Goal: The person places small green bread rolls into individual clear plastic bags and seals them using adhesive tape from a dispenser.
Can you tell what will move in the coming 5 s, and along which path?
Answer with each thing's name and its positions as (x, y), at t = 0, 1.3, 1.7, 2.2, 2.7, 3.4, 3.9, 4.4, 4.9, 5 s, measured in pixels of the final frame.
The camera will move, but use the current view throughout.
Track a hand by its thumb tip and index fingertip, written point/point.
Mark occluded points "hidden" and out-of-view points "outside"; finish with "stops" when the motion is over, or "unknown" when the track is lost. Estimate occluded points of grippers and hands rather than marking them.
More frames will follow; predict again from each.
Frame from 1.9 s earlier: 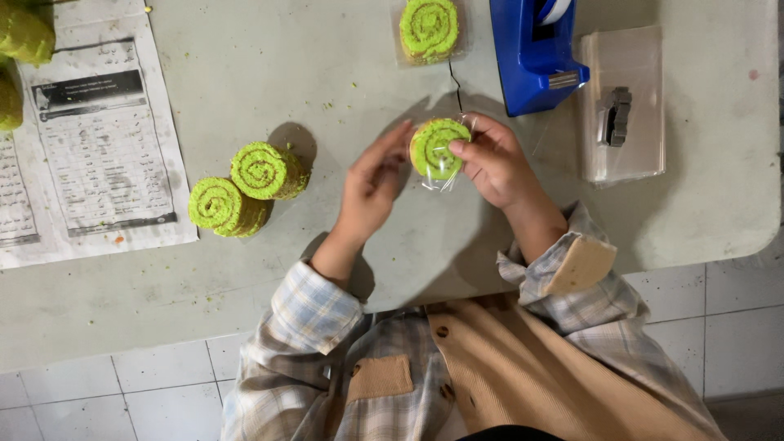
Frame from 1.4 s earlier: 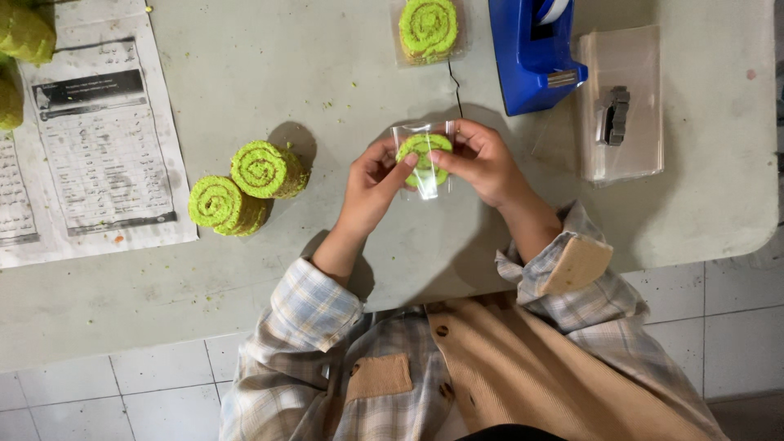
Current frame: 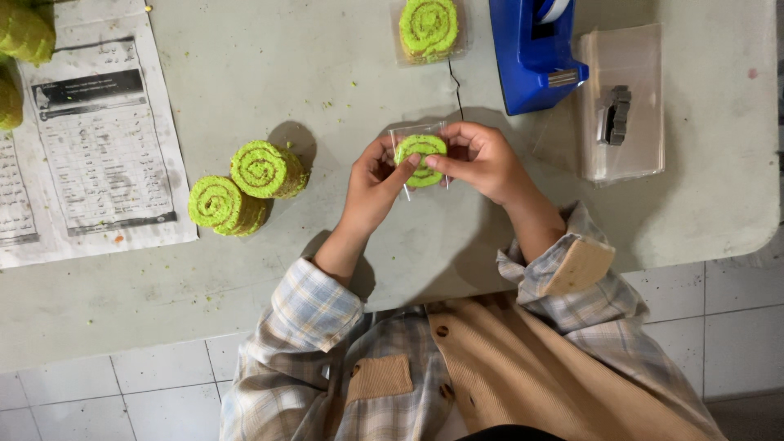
piece of clear tape: hidden hidden hidden hidden hidden hidden hidden (574, 96) (582, 109) (557, 119)
left hand: (418, 157)/(413, 141) (422, 160)/(420, 149) stops
right hand: (430, 163)/(432, 143) (436, 155)/(434, 138) (445, 136)/(440, 133) (430, 157)/(433, 126) (429, 156)/(431, 131) (592, 65)/(597, 61) (574, 59)/(579, 60) (562, 103)/(563, 103) (579, 109)/(581, 114) (531, 137)/(535, 130)

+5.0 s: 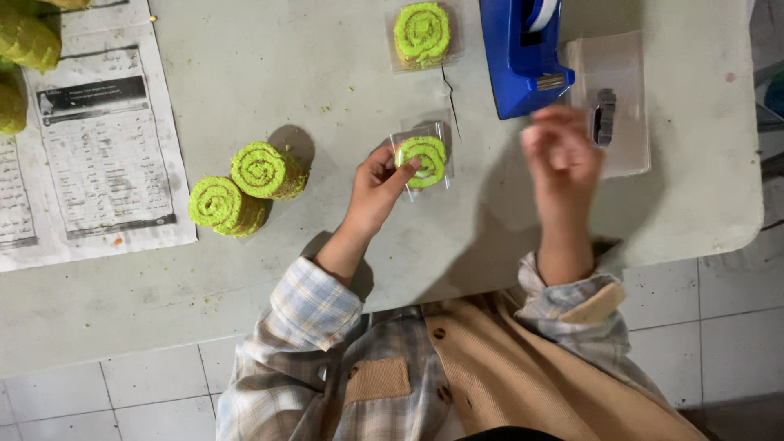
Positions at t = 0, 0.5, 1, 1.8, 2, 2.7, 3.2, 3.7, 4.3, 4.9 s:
piece of clear tape: (547, 118) (438, 163) (436, 160) (436, 159) (436, 161) stops
right hand: (524, 134)/(527, 129) (435, 168)/(438, 159) (433, 168)/(439, 156) (430, 164)/(442, 155) (431, 166)/(445, 156) (432, 169)/(447, 160) (430, 175)/(440, 162) (435, 165)/(451, 163) (440, 161)/(449, 164) (438, 162)/(444, 162)

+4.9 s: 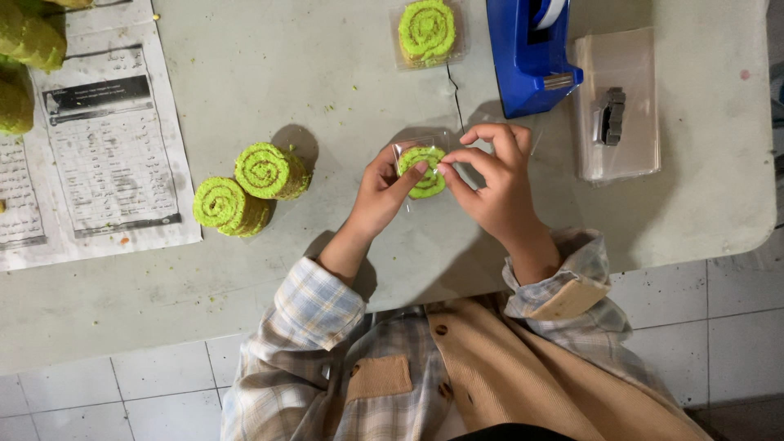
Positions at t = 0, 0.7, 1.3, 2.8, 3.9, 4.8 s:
green bread roll in clear wrapper: (421, 170) (419, 169) (419, 170) (428, 135) (422, 20) (433, 18)
left hand: (425, 163)/(424, 141) (425, 161)/(422, 142) (421, 161)/(420, 143) (410, 154)/(386, 118) (401, 148)/(399, 124) (396, 149)/(398, 131)
right hand: (442, 161)/(448, 162) (444, 167)/(441, 163) (444, 160)/(450, 154) (426, 173)/(425, 125) (405, 39)/(413, 7) (504, 76)/(502, 48)

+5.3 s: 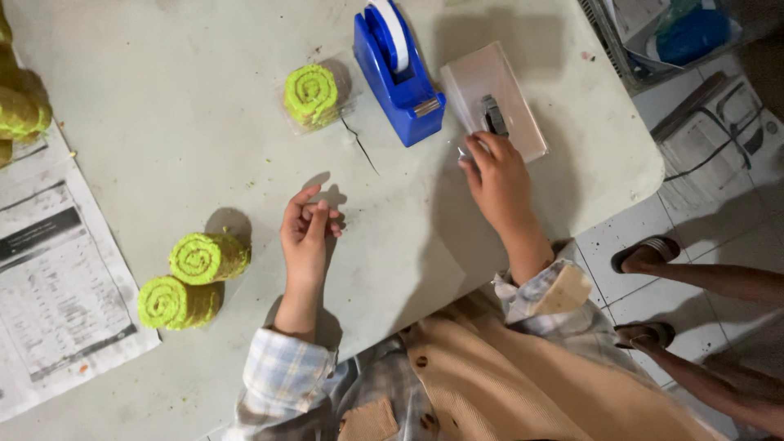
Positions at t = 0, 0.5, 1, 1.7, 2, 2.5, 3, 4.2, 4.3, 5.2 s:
green spiral bread roll: (196, 257) (196, 257) (196, 257) (196, 257) (191, 259) (191, 260) (286, 203) (349, 202) stops
clear plastic wrapper: hidden (489, 133) (332, 183) (283, 198) (255, 192) (266, 190) (306, 211) (346, 213) (346, 214) (343, 208)
left hand: (321, 204)/(317, 188) (317, 201)/(317, 187) (300, 208)/(335, 180) (231, 242)/(259, 182) (204, 280)/(233, 198) (235, 249)/(251, 201) (273, 202)/(281, 181) (293, 204)/(339, 181) (290, 204)/(335, 181) (287, 206)/(332, 181)
right hand: (463, 160)/(468, 141) (514, 130)/(518, 114) (340, 250)/(326, 244) (202, 290)/(158, 240) (196, 283)/(147, 241) (198, 281)/(134, 249) (269, 231)/(256, 172) (339, 242)/(326, 170) (349, 244)/(321, 178) (336, 237)/(326, 168)

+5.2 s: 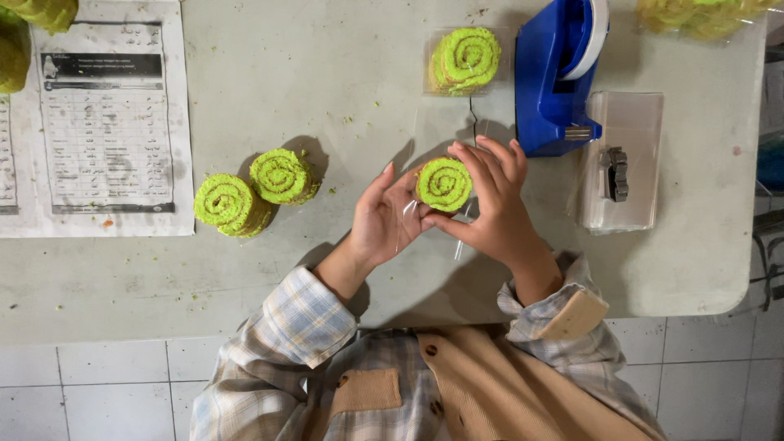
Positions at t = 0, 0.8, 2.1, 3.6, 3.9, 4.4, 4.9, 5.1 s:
green spiral bread roll: (443, 184) (426, 166) (440, 184) (448, 197) (439, 194) stops
clear plastic wrapper: (441, 192) (426, 181) (436, 177) (447, 199) (438, 196) stops
left hand: (388, 164)/(441, 160) (353, 156)/(419, 144) (429, 193)/(432, 159) (443, 200)/(444, 180) (438, 189)/(440, 176) stops
right hand: (421, 218)/(454, 149) (465, 215)/(447, 196) (449, 201)/(468, 161) (450, 205)/(454, 193) (463, 190)/(456, 181) (465, 189)/(461, 181) (463, 188)/(457, 181) (460, 199)/(458, 182)

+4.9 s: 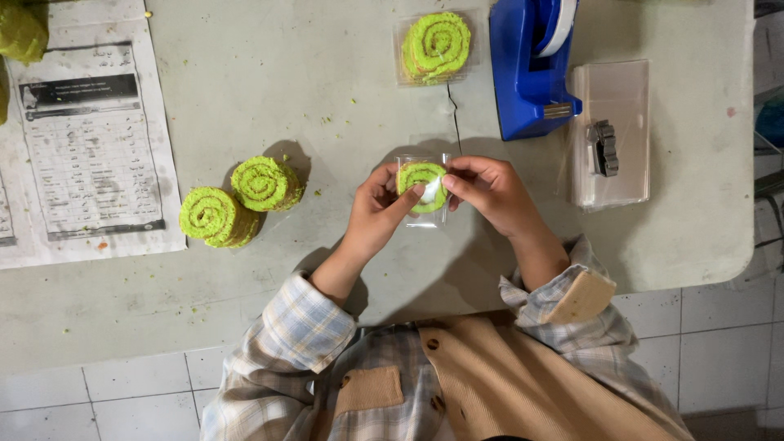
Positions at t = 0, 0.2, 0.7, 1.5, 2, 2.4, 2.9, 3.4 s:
piece of clear tape: hidden hidden hidden hidden (556, 99) (565, 126) (572, 134) (438, 189)
right hand: (445, 180)/(440, 173) (444, 191)/(441, 174) (444, 187)/(441, 169) (540, 147)/(546, 139) (563, 91)/(565, 93) (556, 133)/(560, 135) (565, 136)/(573, 140) (437, 195)/(438, 187)

